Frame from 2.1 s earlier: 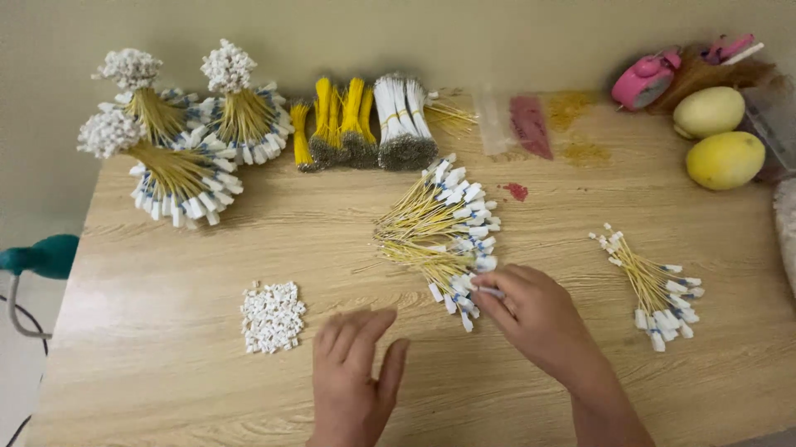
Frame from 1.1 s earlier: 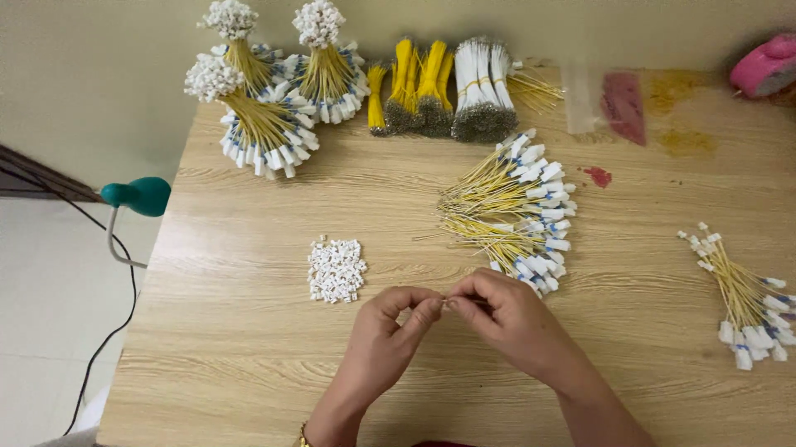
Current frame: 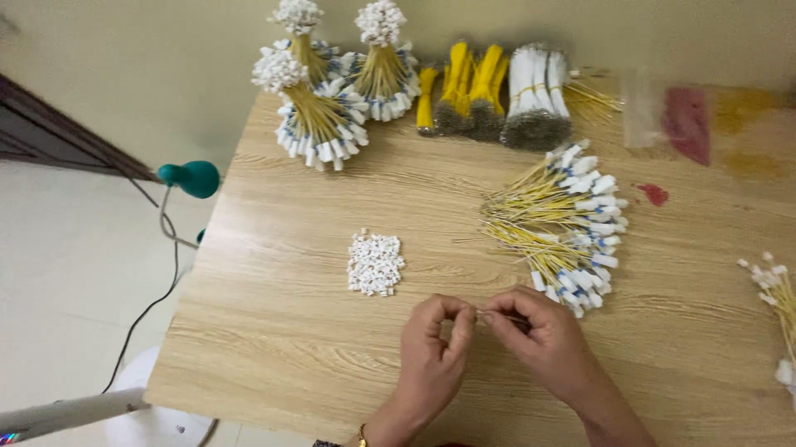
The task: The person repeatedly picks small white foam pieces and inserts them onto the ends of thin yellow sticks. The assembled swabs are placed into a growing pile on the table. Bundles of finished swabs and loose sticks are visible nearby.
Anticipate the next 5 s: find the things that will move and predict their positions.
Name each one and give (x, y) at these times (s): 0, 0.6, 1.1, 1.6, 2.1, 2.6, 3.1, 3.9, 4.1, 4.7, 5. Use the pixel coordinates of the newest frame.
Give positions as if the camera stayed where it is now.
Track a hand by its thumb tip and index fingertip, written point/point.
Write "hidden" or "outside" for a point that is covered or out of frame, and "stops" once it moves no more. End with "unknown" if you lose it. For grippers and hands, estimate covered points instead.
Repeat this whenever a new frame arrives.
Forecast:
yellow wire with white and blue end: (507, 319) (516, 313) (515, 311) (507, 313) (504, 315) (506, 316) (508, 319) (512, 325) (512, 327) (511, 345) (511, 345)
small white connector piece: hidden hidden (428, 271) (469, 306) (478, 312) (477, 311) (477, 312) (481, 319) hidden hidden hidden
left hand: (469, 314)/(466, 315) (404, 262)/(395, 261) (428, 274)/(422, 272) (463, 310)/(469, 298) (473, 314)/(481, 310) (468, 310)/(477, 311) (466, 310)/(477, 306) (469, 319)/(477, 313) (473, 320)/(480, 317) (453, 325)/(454, 317) (453, 330)/(453, 316)
right hand: (489, 319)/(487, 314) (494, 312)/(496, 319) (495, 312)/(496, 319) (493, 313)/(494, 321) (493, 314)/(494, 325) (491, 314)/(497, 312) (496, 316)/(498, 323) (493, 325)/(504, 324) (491, 321)/(497, 323) (590, 265)/(591, 258) (598, 272)/(601, 264)

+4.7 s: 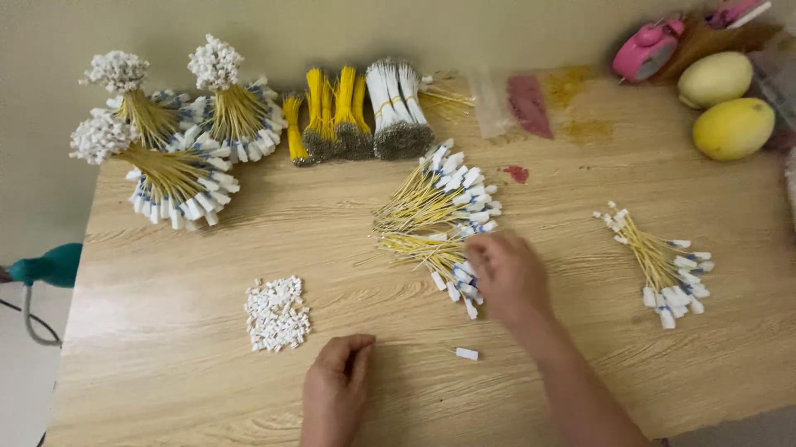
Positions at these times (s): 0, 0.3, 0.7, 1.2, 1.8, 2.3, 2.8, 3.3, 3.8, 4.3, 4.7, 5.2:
yellow wire with white and blue end: hidden hidden hidden (471, 251) (435, 315) (409, 327) (411, 323) (407, 330) (407, 329) (418, 323) stops
left hand: (367, 350)/(366, 341) (369, 354)/(367, 340) (382, 357)/(378, 340) (392, 349)/(385, 331) (396, 327)/(399, 329) (374, 336)/(382, 334) (366, 329)/(376, 322) (369, 333)/(374, 332) (369, 337)/(374, 336) (302, 317)/(295, 306) (299, 310)/(290, 314) (301, 307)/(296, 307)
right hand: (470, 254)/(471, 248) (483, 258)/(485, 250) (480, 261)/(488, 247) (506, 271)/(518, 234) (487, 314)/(492, 279) (390, 334)/(389, 325) (392, 325)/(397, 327) (395, 337)/(393, 330) (395, 334)/(393, 333) (392, 327)/(397, 333) (397, 325)/(400, 335) (394, 331)/(402, 339)

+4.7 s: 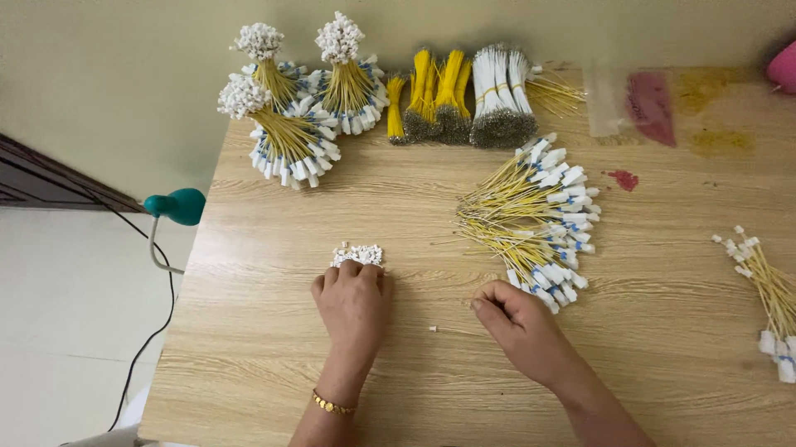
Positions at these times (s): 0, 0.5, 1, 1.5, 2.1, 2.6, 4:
yellow wire with white and blue end: (500, 307) (497, 310) (494, 314) (489, 315) (489, 320) (489, 321) (490, 327)
left hand: (382, 273)/(374, 275) (384, 271)/(380, 271) (439, 312)/(447, 301) (435, 314)/(442, 299) (442, 318)/(446, 307) (445, 321)/(450, 310) (450, 326)/(455, 321)
right hand: (475, 306)/(477, 316) (473, 311)/(479, 320) (471, 315)/(471, 318) (471, 316)/(473, 320) (467, 320)/(471, 324) (466, 321)/(473, 322) (465, 325)/(465, 327)

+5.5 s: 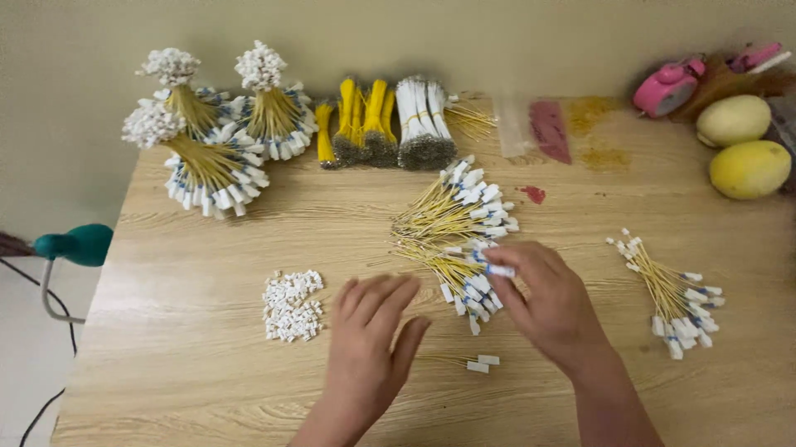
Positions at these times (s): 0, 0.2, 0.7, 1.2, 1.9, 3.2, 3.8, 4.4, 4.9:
yellow wire with white and blue end: (458, 260) (447, 303) (424, 309) (419, 323) (423, 330) (426, 329) (425, 332) (427, 338) (424, 341)
small white connector piece: hidden hidden hidden hidden hidden (343, 303) (387, 332) (390, 338) hidden
left hand: (425, 319)/(414, 282) (457, 315)/(458, 295) (392, 325)/(393, 327) (392, 328)/(397, 327) (384, 332)/(387, 334) (340, 310)/(337, 306) (377, 338)/(385, 327) (380, 342)/(386, 333) (387, 344)/(393, 338)
right hand: (491, 280)/(490, 255) (475, 321)/(474, 295) (464, 309)/(464, 282) (404, 329)/(406, 319) (403, 336)/(399, 330) (405, 331)/(407, 337) (408, 336)/(411, 341) (407, 341)/(411, 343) (400, 343)/(402, 343)

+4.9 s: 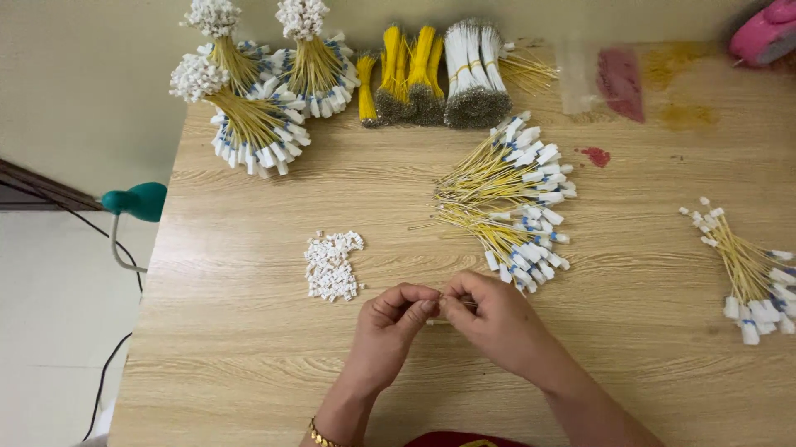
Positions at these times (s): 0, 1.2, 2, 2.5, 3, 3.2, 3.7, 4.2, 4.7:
yellow wire with white and blue end: (468, 303) (462, 320) stops
yellow wire with white and blue end: hidden (514, 247) (469, 292) (469, 290) (470, 296) stops
left hand: (429, 303)/(436, 298) (506, 288)/(492, 245) (437, 292)/(434, 292) (424, 292)/(430, 285) (422, 293)/(427, 293) (423, 296)/(424, 302) (351, 270)/(349, 258) (376, 281)/(372, 278) (427, 302)/(428, 290)
right hand: (443, 303)/(445, 303) (546, 270)/(549, 255) (448, 297)/(450, 289) (452, 294)/(451, 297) (451, 296)/(452, 298) (449, 302)/(445, 295) (453, 299)/(454, 303) stops

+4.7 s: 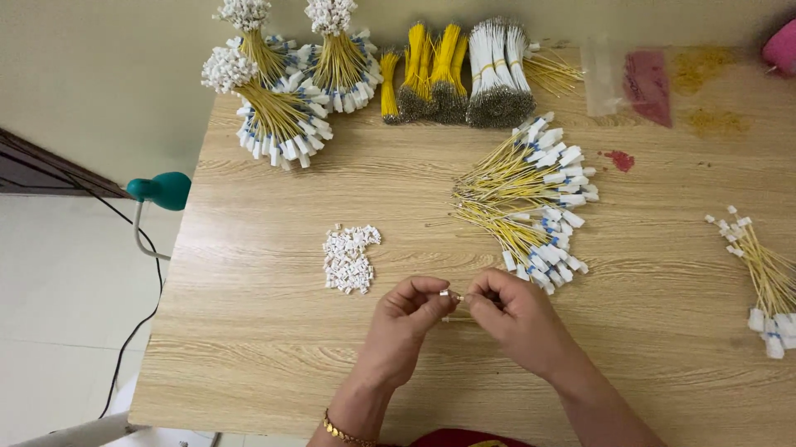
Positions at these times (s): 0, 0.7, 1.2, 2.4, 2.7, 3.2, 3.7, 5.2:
yellow wire with white and blue end: (488, 299) (492, 302) (489, 305) (490, 308) (491, 308) (487, 310) (504, 325) (504, 325)
left hand: (445, 300)/(445, 288) (443, 300)/(447, 286) (447, 307)/(452, 296) (443, 305)/(448, 296) (445, 305)/(450, 298) (451, 313)/(457, 306) (442, 315)/(448, 303) (449, 322)/(457, 308)
right hand: (473, 303)/(472, 306) (473, 301)/(479, 306) (470, 304)/(475, 309) (466, 310)/(477, 309) (468, 309)/(480, 309) (465, 308)/(472, 310) (558, 256)/(568, 245) (530, 247)/(538, 237)

